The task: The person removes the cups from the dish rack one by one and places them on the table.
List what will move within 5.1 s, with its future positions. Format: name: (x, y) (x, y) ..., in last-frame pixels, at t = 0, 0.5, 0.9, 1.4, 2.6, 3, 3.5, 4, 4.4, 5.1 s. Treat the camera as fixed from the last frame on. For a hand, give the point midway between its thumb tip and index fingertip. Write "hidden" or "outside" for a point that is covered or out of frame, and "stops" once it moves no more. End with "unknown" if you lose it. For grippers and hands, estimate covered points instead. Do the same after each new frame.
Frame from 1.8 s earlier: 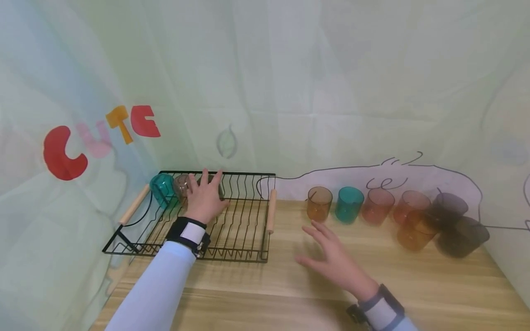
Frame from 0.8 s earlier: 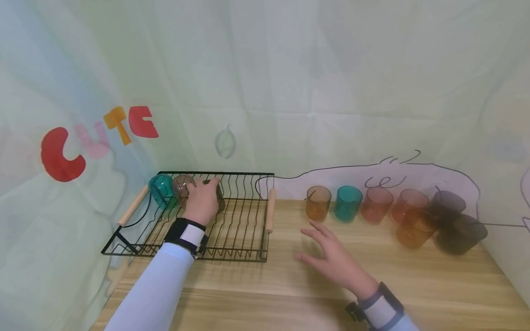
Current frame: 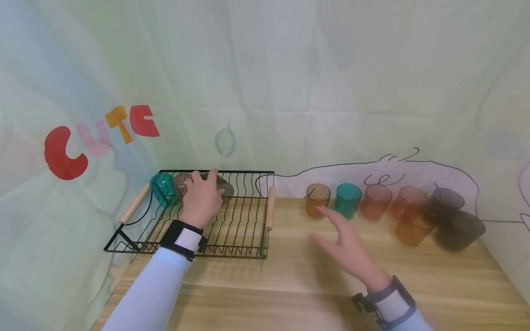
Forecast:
dark gray translucent cup: (217, 187) (241, 174) (273, 188) (300, 203) (310, 216) (312, 218) (315, 217) (335, 215) (361, 213) (375, 220)
left hand: (211, 179) (226, 171) (251, 189) (278, 205) (297, 223) (299, 226) (302, 226) (284, 209) (261, 199) (251, 201)
right hand: (304, 219) (321, 206) (317, 210) (308, 214) (306, 214) (305, 216) (308, 217) (327, 213) (353, 211) (364, 218)

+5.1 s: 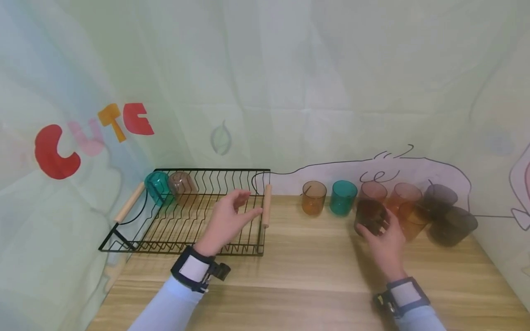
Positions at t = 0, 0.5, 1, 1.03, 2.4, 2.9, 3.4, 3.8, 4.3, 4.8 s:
pink translucent cup: (182, 186) (182, 186) (182, 186) (182, 186) hidden hidden hidden (187, 186) (191, 184) (220, 177)
left hand: (247, 199) (246, 200) (246, 202) (246, 203) (190, 176) (188, 175) (189, 178) (188, 183) (188, 181) (210, 171)
right hand: (360, 215) (363, 215) (365, 216) (365, 216) (340, 223) (299, 230) (293, 239) (293, 238) (294, 235) (300, 222)

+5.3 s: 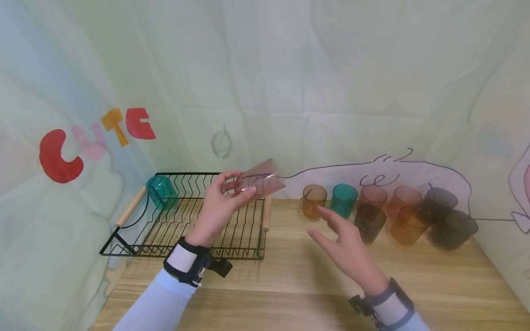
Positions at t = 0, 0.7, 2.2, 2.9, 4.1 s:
pink translucent cup: (260, 180) (295, 201) (320, 216) (345, 224) (345, 224)
left hand: (238, 181) (277, 204) (277, 211) (270, 210) (241, 198)
right hand: (303, 217) (298, 207) (312, 216) (332, 218) (336, 219)

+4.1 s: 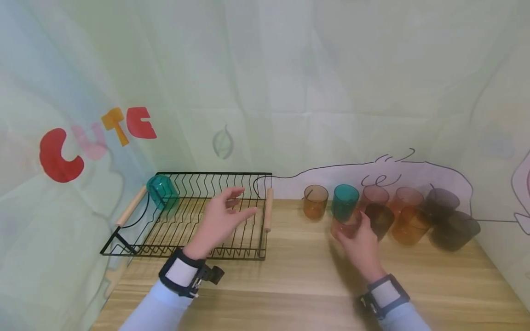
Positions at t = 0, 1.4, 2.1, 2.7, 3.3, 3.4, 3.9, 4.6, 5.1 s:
teal translucent cup: (162, 192) (162, 192) (162, 192) (171, 192) (176, 192) (179, 190) (202, 180) (253, 185) (293, 197)
left hand: (241, 197) (169, 183) (172, 181) (165, 185) (165, 182) (166, 180) (186, 175) (226, 186) (263, 199)
right hand: (338, 218) (295, 234) (294, 234) (295, 235) (296, 232) (296, 231) (303, 223) (313, 215) (311, 212)

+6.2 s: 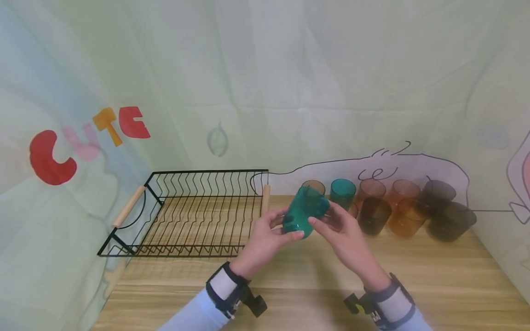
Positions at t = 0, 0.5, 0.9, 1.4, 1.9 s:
teal translucent cup: (305, 212) (307, 215) (307, 216) (313, 216) (311, 221)
left hand: (286, 216) (293, 221) (291, 221) (272, 209) (266, 208)

